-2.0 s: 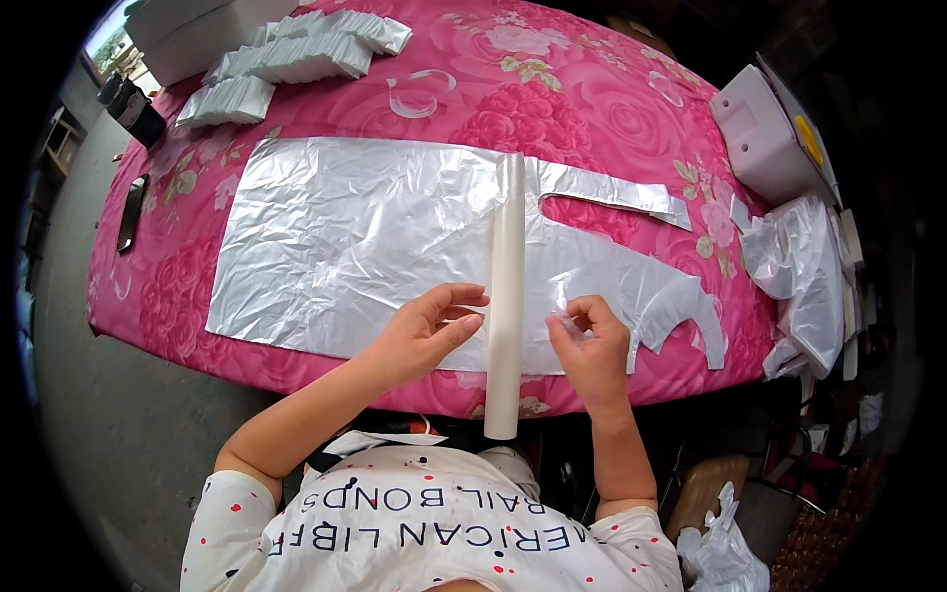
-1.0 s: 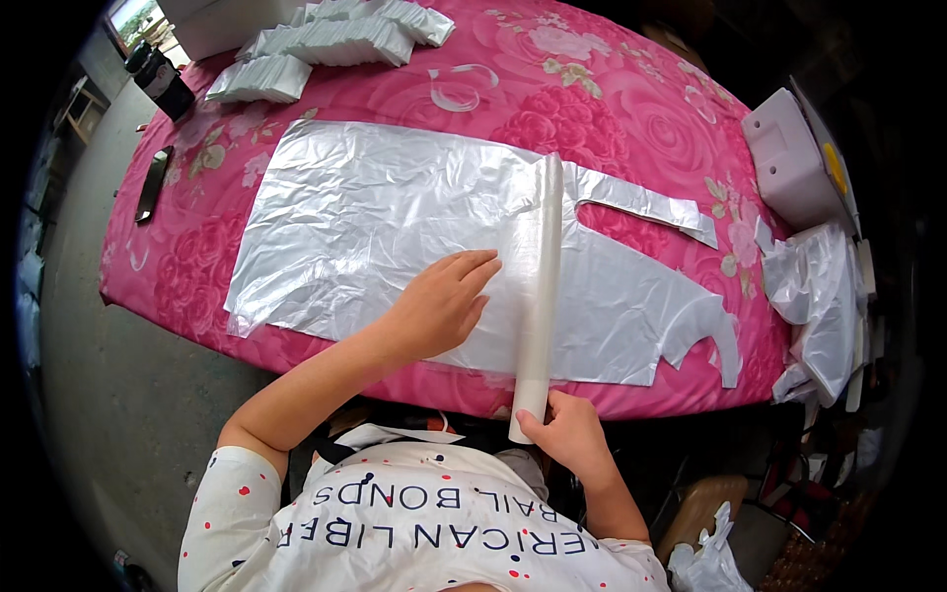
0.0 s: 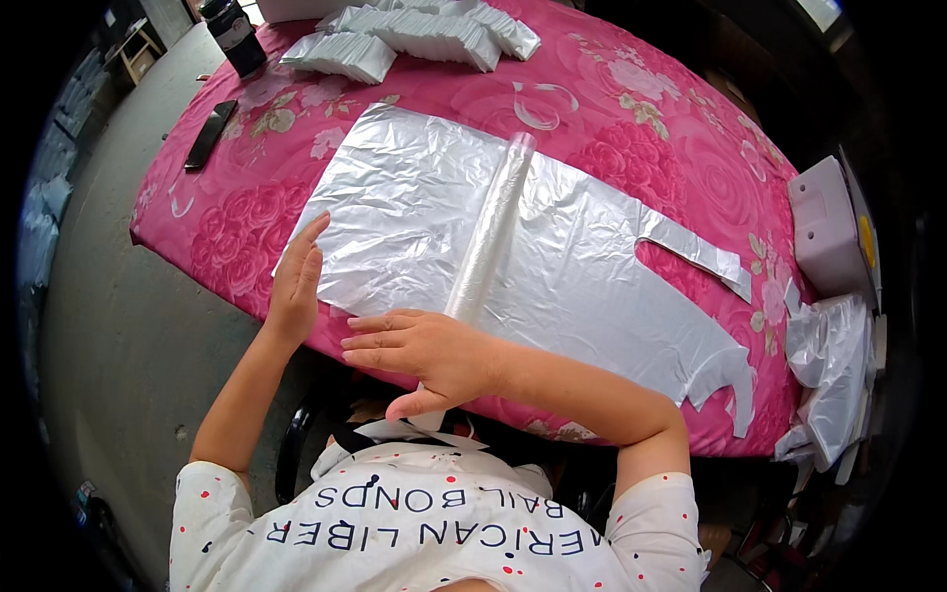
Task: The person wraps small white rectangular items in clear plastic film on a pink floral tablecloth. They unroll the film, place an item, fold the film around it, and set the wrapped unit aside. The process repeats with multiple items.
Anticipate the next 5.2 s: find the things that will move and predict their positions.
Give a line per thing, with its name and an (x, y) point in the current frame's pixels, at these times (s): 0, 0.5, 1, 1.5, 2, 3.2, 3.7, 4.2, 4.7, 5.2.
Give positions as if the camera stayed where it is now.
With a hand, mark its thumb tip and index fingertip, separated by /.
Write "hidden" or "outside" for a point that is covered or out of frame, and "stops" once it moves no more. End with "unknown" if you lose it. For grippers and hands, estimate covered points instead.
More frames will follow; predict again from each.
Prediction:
white plastic tube: (476, 281) (368, 249) (350, 239) (436, 237) (462, 250) (428, 348) (387, 392) (496, 358) (531, 279) (544, 286)
thin white plastic apron sheet: (466, 259) (370, 219) (353, 200) (445, 201) (484, 207) (456, 323) (572, 272) (538, 278) (543, 255) (531, 269)
left hand: (318, 251)/(328, 222) (289, 338)/(281, 303) (304, 365)/(354, 341) (409, 382)/(423, 362) (426, 334)/(428, 319) (383, 414)/(395, 410) (323, 444)/(341, 443) (398, 366)/(418, 328) (495, 405)/(521, 334) (503, 429)/(523, 357)
right hand: (393, 409)/(356, 348) (335, 259)/(326, 217) (333, 189)/(346, 175) (414, 215)/(417, 200) (417, 262)/(439, 243) (534, 247)/(536, 251) (652, 208)/(649, 216) (604, 195)/(603, 201) (591, 187)/(592, 190) (574, 318)/(578, 276)

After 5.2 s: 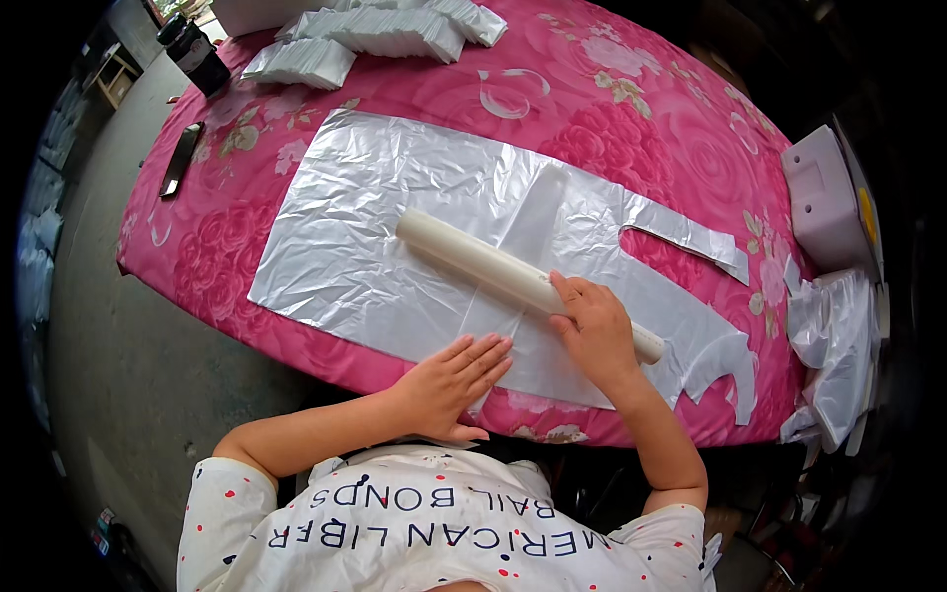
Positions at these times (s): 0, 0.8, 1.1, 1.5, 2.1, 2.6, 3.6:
white plastic tube: (525, 284) (531, 235) (545, 192) stops
thin white plastic apron sheet: (511, 266) (504, 297) (500, 298) (490, 362) (525, 305) (519, 272) (509, 339)
left hand: (491, 434)/(507, 360) (462, 426)/(506, 382) (459, 418)/(492, 391) (453, 409)/(482, 392) (475, 320)/(486, 280) (503, 342)/(506, 280) (473, 349)/(506, 319)
right hand: (560, 316)/(561, 271) (565, 259)/(552, 223) (566, 241)/(549, 206) (524, 363)/(497, 334) (526, 308)/(523, 306) (523, 282)/(526, 297) (533, 334)/(515, 316)

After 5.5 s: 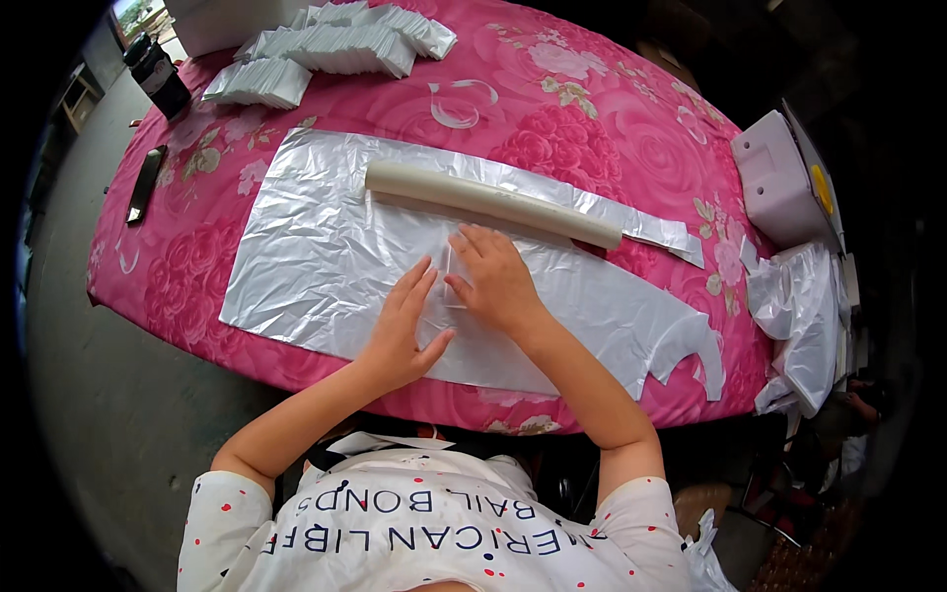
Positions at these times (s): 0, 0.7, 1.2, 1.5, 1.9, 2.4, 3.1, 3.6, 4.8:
white plastic tube: (496, 201) (496, 201) (496, 201) (499, 224) (494, 307) (525, 315) (539, 319) (545, 321) (544, 325)
thin white plastic apron sheet: (462, 275) (347, 407) (528, 133) stops
thin white plastic apron sheet: hidden (450, 279) (450, 279) (450, 279) (450, 279) (450, 279) (538, 294) (466, 300) (452, 277)
left hand: (449, 333)/(435, 268) (341, 418)/(340, 404) (362, 409)/(361, 378) (378, 393)/(382, 360) (495, 365)/(498, 294) (516, 380)/(528, 309) (538, 376)/(548, 320) (413, 298)/(415, 299) (515, 332)/(525, 287)
right hand: (451, 280)/(458, 239) (359, 400)/(353, 385) (534, 145)/(548, 146) (531, 256)/(548, 231) (587, 356)/(610, 323) (620, 348)/(643, 315) (699, 351)/(705, 349) (502, 413)/(529, 396) (574, 203)/(555, 219)

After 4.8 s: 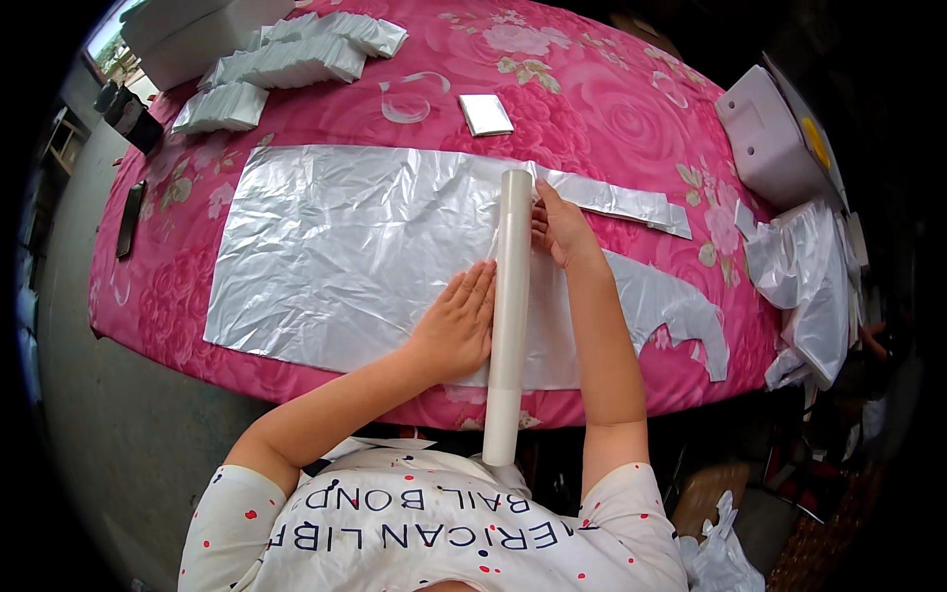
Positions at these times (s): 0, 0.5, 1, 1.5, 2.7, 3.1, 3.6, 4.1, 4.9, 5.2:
white plastic tube: (509, 315) (509, 315) (509, 315) (509, 315) (226, 295) (284, 261) (341, 326) (345, 378) (325, 446) (391, 348)
thin white plastic apron sheet: (422, 274) (418, 267) (393, 259) (387, 258) (269, 233) (337, 186) (381, 276) (371, 340) (499, 259) (446, 276)
left hand: (488, 325)/(493, 277) (487, 326)/(491, 279) (500, 321)/(500, 274) (469, 189)/(488, 204) (250, 399)/(266, 361) (309, 392)/(335, 363) (327, 387)/(340, 385) (319, 450)/(331, 434) (275, 488)/(295, 476) (337, 375)/(344, 345)
right hand: (540, 182)/(523, 202) (695, 143)/(681, 122) (287, 289)/(287, 251) (521, 331)/(518, 282) (217, 251)/(243, 219) (260, 232)/(280, 202) (358, 214)/(372, 201) (401, 226)/(405, 235) (551, 177)/(553, 182) (480, 189)/(483, 195)

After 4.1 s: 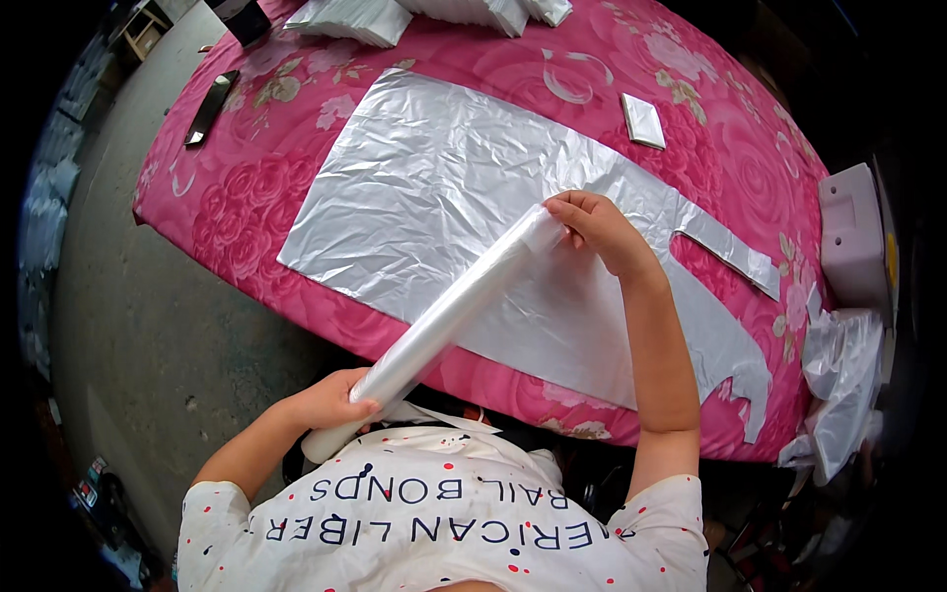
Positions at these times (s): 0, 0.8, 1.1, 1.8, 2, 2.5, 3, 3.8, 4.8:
white plastic tube: (429, 337) (382, 401) (496, 324) (549, 305) (532, 306) (666, 253) (585, 194) (595, 182) (595, 182)
thin white plastic apron sheet: (462, 303) (602, 261) (550, 260) (572, 245) (553, 237) (542, 263) (532, 278) (518, 347) (548, 240)
left hand: (382, 408)/(394, 391) (315, 435)/(338, 425) (432, 337)/(448, 307) (496, 410)/(532, 342) (500, 426)/(527, 354) (489, 415)/(533, 348) (486, 405)/(532, 366) (486, 364)/(529, 310) (519, 312)/(540, 257)
right hand: (550, 204)/(545, 213) (683, 204)/(682, 210) (621, 193)/(621, 199) (618, 182)/(622, 172) (548, 306)/(555, 264) (664, 275)/(681, 247) (586, 212)/(592, 178) (543, 332)/(531, 306) (553, 290)/(555, 246)

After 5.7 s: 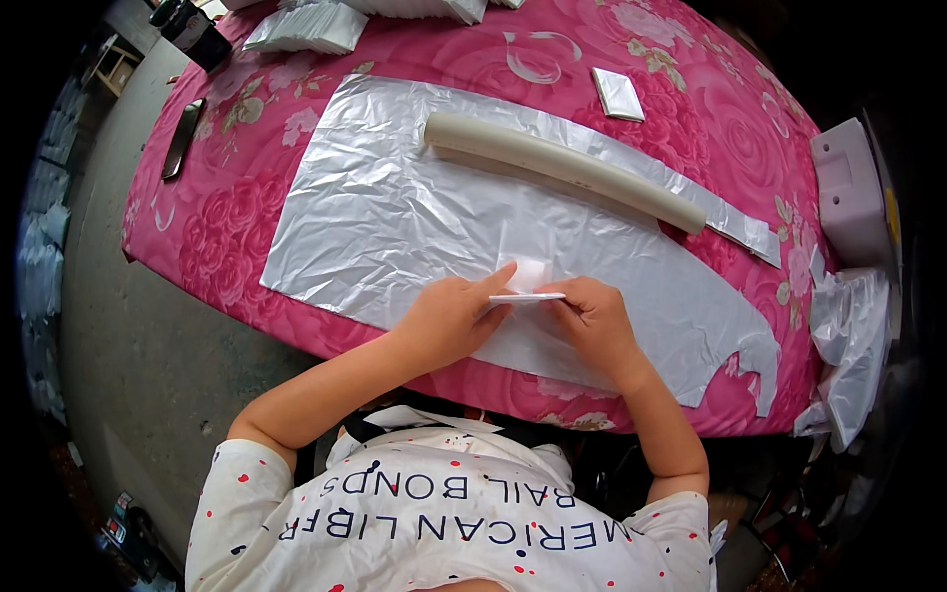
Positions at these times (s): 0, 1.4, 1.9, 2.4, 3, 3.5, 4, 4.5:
white plastic tube: (567, 166) (567, 166) (567, 166) (567, 166) (594, 263) (611, 307) (620, 313) (629, 316)
thin white plastic apron sheet: (525, 289) (519, 252) (396, 390) (625, 100) stops
thin white plastic apron sheet: hidden (512, 242) (512, 242) (512, 242) (512, 242) (512, 242) (512, 242) (639, 286)
left hand: (500, 317)/(512, 269) (433, 386)/(452, 373) (389, 397)/(390, 393) (411, 390)/(415, 363) (516, 367)/(537, 311) (594, 366)/(614, 288) (605, 373)/(626, 304) (614, 374)/(635, 310)
right hand: (547, 300)/(543, 293) (473, 277)/(484, 220) (398, 376)/(397, 362) (638, 97)/(644, 98) (597, 348)/(622, 303) (730, 359)/(754, 341) (702, 333)/(721, 307) (755, 359)/(762, 361)

